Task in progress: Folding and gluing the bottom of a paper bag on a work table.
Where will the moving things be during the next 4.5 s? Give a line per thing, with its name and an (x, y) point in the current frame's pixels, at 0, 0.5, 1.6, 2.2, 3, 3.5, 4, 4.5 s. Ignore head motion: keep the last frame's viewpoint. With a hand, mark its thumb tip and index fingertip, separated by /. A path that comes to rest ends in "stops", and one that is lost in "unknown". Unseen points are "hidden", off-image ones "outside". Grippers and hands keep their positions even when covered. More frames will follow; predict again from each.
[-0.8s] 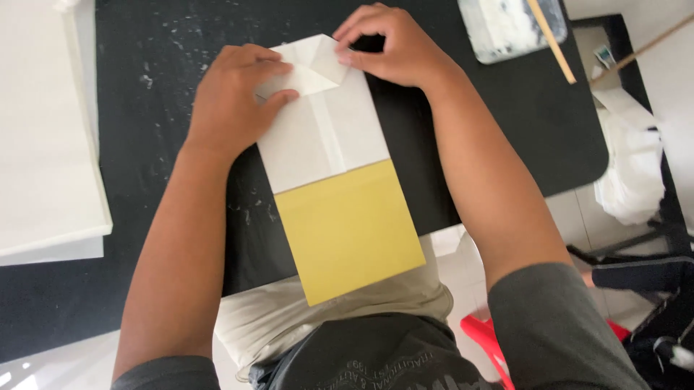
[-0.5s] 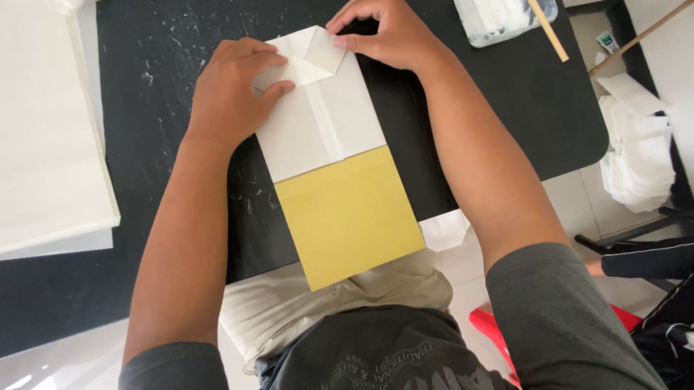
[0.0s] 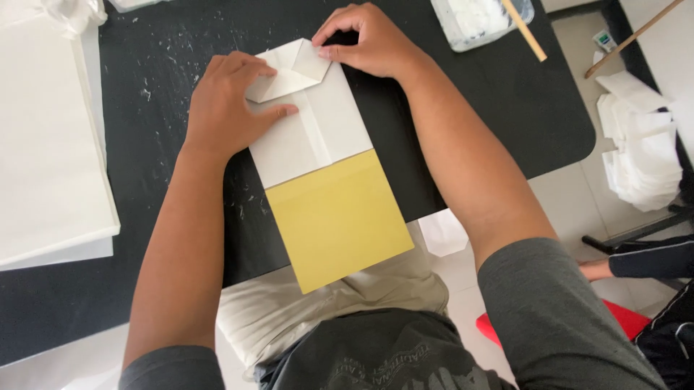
left hand: (290, 108)/(270, 75) (278, 96)/(262, 61) (266, 87)/(245, 68) (259, 86)/(243, 65) (273, 102)/(268, 72) (276, 98)/(263, 72) (273, 95)/(267, 73) (269, 98)/(265, 81)
right hand: (317, 51)/(311, 45) (294, 67)/(283, 54) (293, 86)/(278, 49) (295, 83)/(289, 64) (290, 91)/(278, 68) (292, 86)/(285, 60) (292, 90)/(281, 67) (293, 83)/(285, 58)

